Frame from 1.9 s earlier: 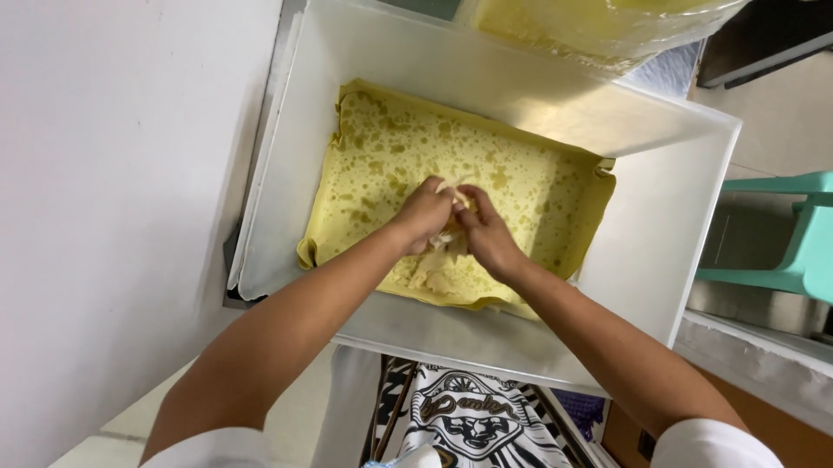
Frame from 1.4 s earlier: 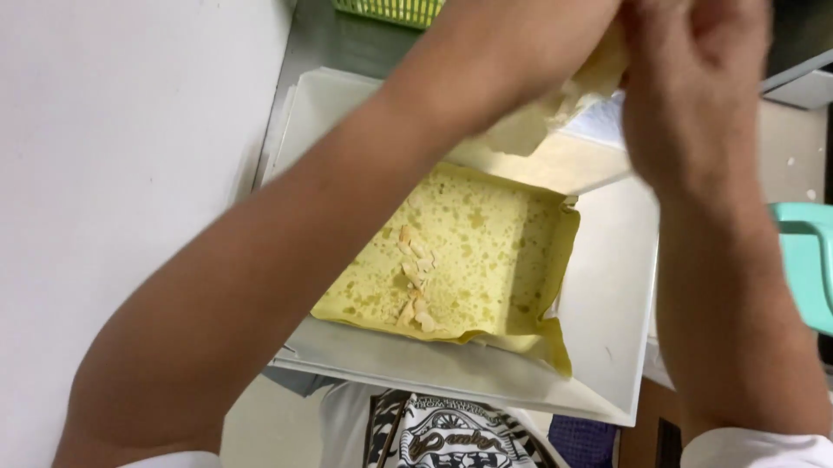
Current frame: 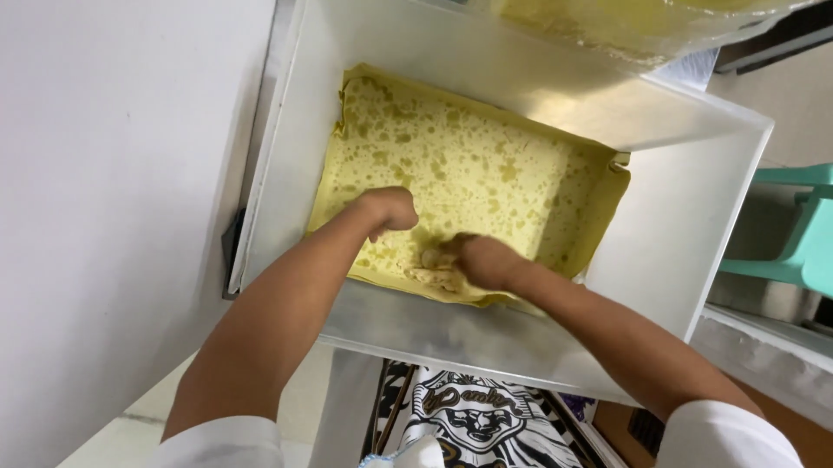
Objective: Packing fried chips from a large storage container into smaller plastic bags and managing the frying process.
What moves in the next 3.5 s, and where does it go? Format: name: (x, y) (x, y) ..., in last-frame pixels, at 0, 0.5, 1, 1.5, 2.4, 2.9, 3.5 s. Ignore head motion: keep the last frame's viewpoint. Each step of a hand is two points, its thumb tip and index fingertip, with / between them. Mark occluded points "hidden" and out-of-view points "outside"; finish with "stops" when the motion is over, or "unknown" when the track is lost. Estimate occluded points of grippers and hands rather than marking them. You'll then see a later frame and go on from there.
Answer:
large translucent plastic storage bin: (484, 198) (484, 198) (484, 198) (484, 198) (484, 198) (484, 198) (492, 220)
plastic bag lined with yellow paper: (631, 26) (631, 26) (631, 26) outside outside outside outside
small handful of fried chip pieces: (436, 268) (439, 261) (513, 164) hidden hidden hidden hidden
left hand: (403, 221)/(396, 225) (440, 259)/(438, 253) (498, 175)/(500, 155) unknown
right hand: (453, 265)/(436, 249) (427, 285)/(441, 244) (486, 198)/(506, 143) outside outside outside (732, 256)/(756, 208)

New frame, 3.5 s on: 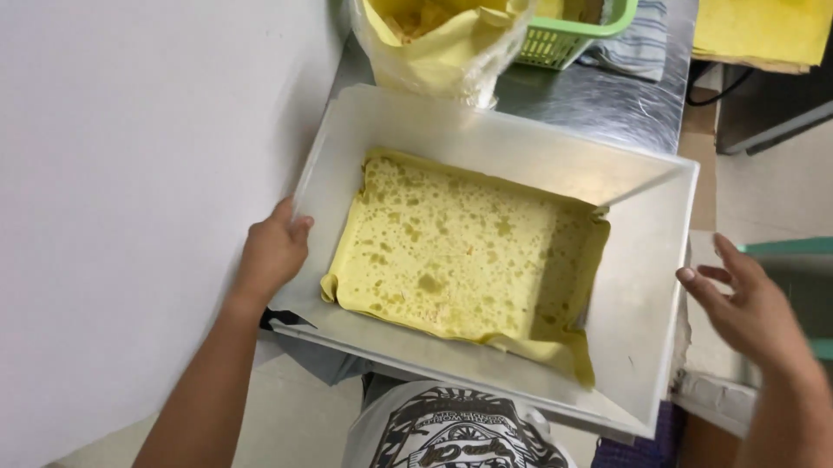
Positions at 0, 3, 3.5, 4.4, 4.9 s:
large translucent plastic storage bin: (479, 257) (533, 233) stops
left hand: (304, 220)/(298, 217) (772, 340)/(770, 344) outside (737, 111)/(718, 89) (691, 24)/(645, 21)

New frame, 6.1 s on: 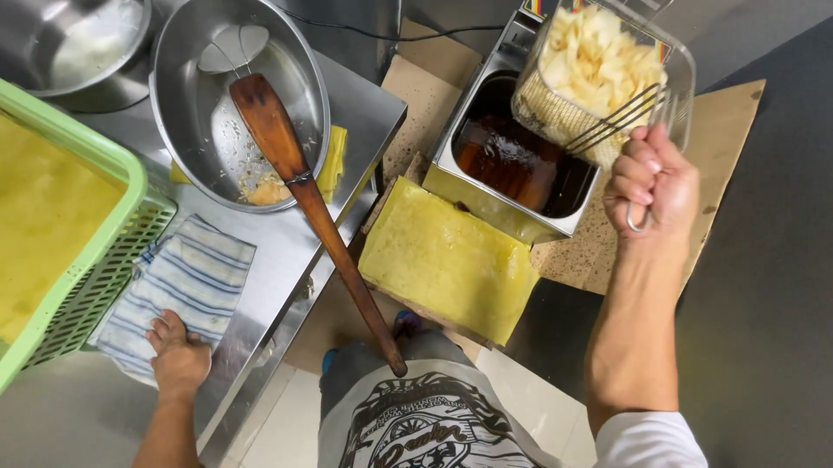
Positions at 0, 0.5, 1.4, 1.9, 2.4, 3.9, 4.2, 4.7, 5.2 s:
wire fryer basket: (601, 81) (570, 116) (302, 55) (61, 1) (21, 104) outside (22, 127) outside (517, 95)
batch of freshly fried chips: (596, 75) (566, 113) (300, 60) (51, 11) (41, 153) (2, 225) stops
left hand: (192, 342)/(164, 313) (196, 335)/(166, 310) (38, 333)/(24, 318) (33, 330)/(30, 314) (39, 322)/(40, 308) (41, 326)/(38, 309) (42, 326)/(33, 311) (38, 330)/(20, 317) (37, 328)/(21, 317)
right hand: (655, 130)/(646, 135) (567, 183)/(553, 194) unknown

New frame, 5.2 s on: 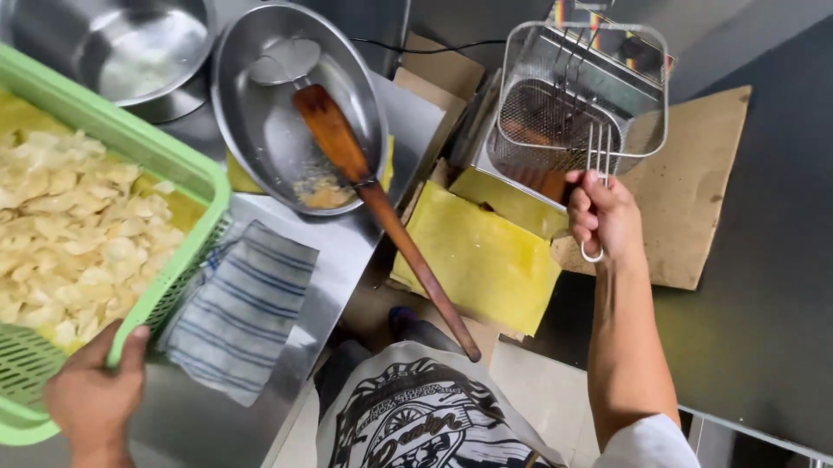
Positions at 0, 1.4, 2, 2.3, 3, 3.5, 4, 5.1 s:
wire fryer basket: (582, 94) (539, 158) stops
batch of freshly fried chips: (75, 234) (75, 234) (75, 234) (75, 234) (45, 236) (36, 250) (42, 242) (63, 234)
mesh skimmer with long wooden handle: (370, 190) (385, 194) (398, 215) (286, 215) (208, 210) (290, 192) (216, 214) (125, 198)
left hand: (139, 330)/(117, 321) (136, 335)/(121, 324) (143, 327)/(123, 313) (144, 321)/(126, 309) (145, 321)/(129, 307) (140, 327)/(127, 318) stops
right hand: (588, 172)/(569, 176) (427, 288)/(426, 249) (456, 324)/(455, 291) (384, 309)/(368, 267) (304, 257)/(265, 228) (413, 233)/(360, 203) (321, 262)/(276, 231) (231, 265)/(203, 233)

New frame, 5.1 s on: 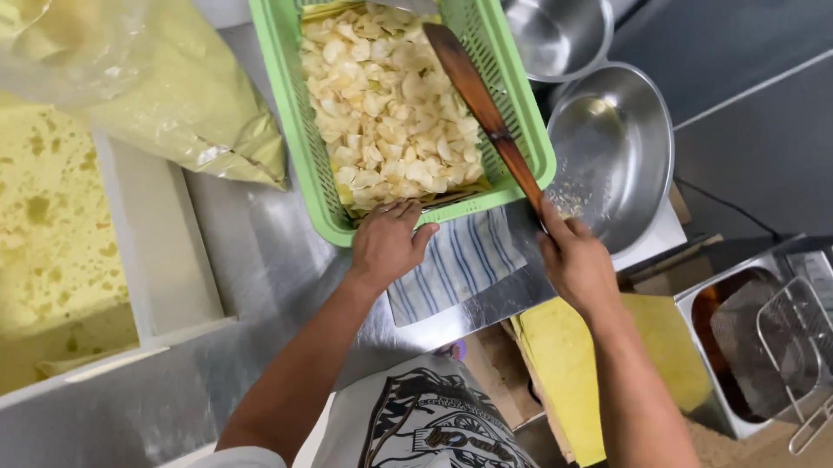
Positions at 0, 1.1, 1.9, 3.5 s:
mesh skimmer with long wooden handle: (498, 135) (568, 256) (639, 218) (594, 195)
left hand: (434, 229)/(420, 206) (439, 262)/(429, 232) (439, 314)/(426, 277) (435, 291)/(428, 292)
right hand: (546, 242)/(545, 204) (594, 374)/(592, 336) (749, 325)/(737, 272) (589, 282)/(604, 253)

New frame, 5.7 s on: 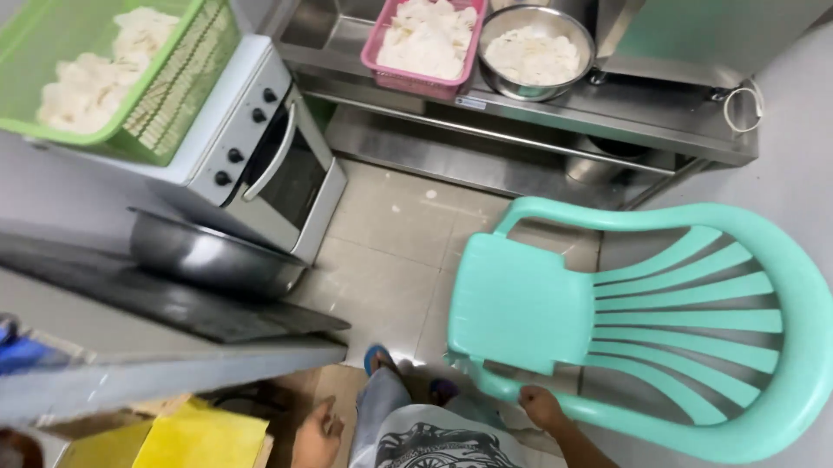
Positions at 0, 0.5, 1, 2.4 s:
steel bowl of raw white slices: (535, 53) (535, 53) (535, 53) outside
left hand: (341, 421)/(335, 398) (363, 256)/(369, 248) (415, 86)/(419, 88) (323, 193)/(314, 200)

